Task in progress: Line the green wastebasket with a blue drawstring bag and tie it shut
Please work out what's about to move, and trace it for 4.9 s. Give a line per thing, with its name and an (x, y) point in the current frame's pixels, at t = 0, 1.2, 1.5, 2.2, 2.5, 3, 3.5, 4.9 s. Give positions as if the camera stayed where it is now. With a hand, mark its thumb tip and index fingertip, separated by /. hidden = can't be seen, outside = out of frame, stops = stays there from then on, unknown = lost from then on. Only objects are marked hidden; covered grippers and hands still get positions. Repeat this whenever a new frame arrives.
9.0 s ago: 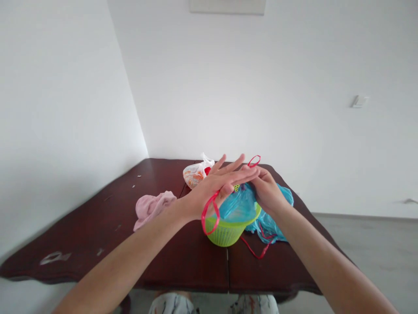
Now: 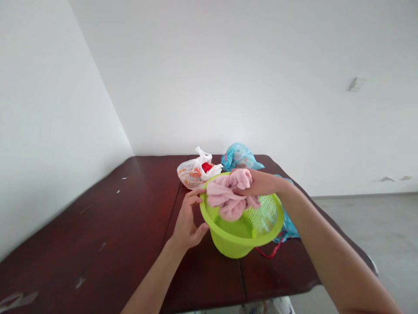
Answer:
green plastic wastebasket: (240, 222) (232, 206) stops
pink cloth: (231, 194) (148, 216) (104, 204) (135, 221) stops
blue drawstring liner bag: (287, 220) (287, 220) (287, 220) (279, 205) (290, 213) (291, 218) (293, 220) outside
right hand: (233, 198)/(232, 189) (188, 251)/(158, 230) (283, 247)/(281, 234) (280, 233)/(278, 227) (293, 236)/(291, 238) (288, 231)/(283, 233) (279, 223)/(277, 225) unknown

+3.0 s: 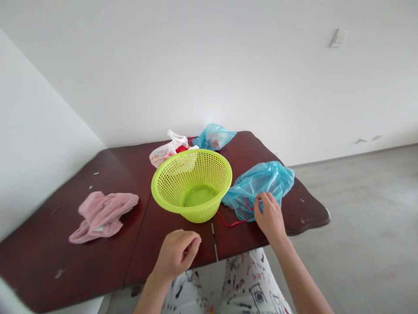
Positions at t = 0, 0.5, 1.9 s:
blue drawstring liner bag: (260, 188) (262, 189) (323, 264)
left hand: (198, 239)/(199, 247) (207, 235)/(204, 247) (219, 258)/(220, 235)
right hand: (256, 200)/(253, 202) (248, 193)/(247, 196) unknown

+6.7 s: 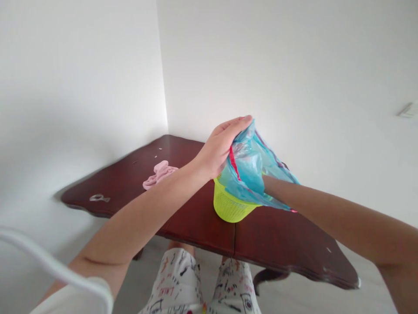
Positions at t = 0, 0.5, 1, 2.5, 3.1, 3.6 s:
green plastic wastebasket: (232, 202) (232, 202) (232, 202) (232, 202) (236, 189) (239, 187)
blue drawstring liner bag: (251, 170) (241, 166) (238, 169) (242, 170) (238, 175) (240, 180)
left hand: (250, 107)/(245, 132) (223, 127)/(225, 140) (235, 176)/(238, 169) (220, 171)/(218, 165) (228, 163)/(226, 157) (217, 188)/(214, 177)

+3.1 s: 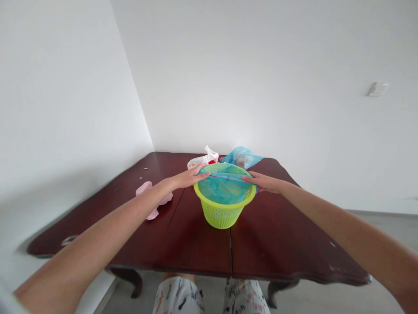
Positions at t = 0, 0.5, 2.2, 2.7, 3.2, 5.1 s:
blue drawstring liner bag: (224, 184) (223, 189) (224, 186) (223, 188) (221, 190) (221, 192)
left hand: (210, 174)/(210, 167) (198, 205)/(195, 192) (222, 222)/(208, 211) unknown
right hand: (240, 178)/(239, 179) (250, 189)/(246, 181) (221, 200)/(234, 210) unknown

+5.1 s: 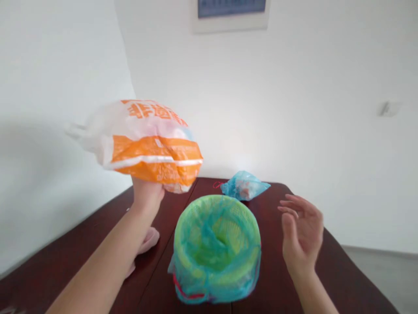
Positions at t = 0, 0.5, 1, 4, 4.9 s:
green plastic wastebasket: (217, 247) (217, 247) (217, 247) (217, 207) (213, 206)
blue drawstring liner bag: (216, 249) (216, 249) (216, 249) (217, 200) (213, 197)
white and orange plastic bag: hidden (210, 206) (222, 196) (218, 204) (218, 204)
right hand: (277, 214)/(287, 201) (226, 229)/(243, 189) (241, 207)/(233, 186) (243, 236)/(224, 217) (238, 211)/(234, 212)

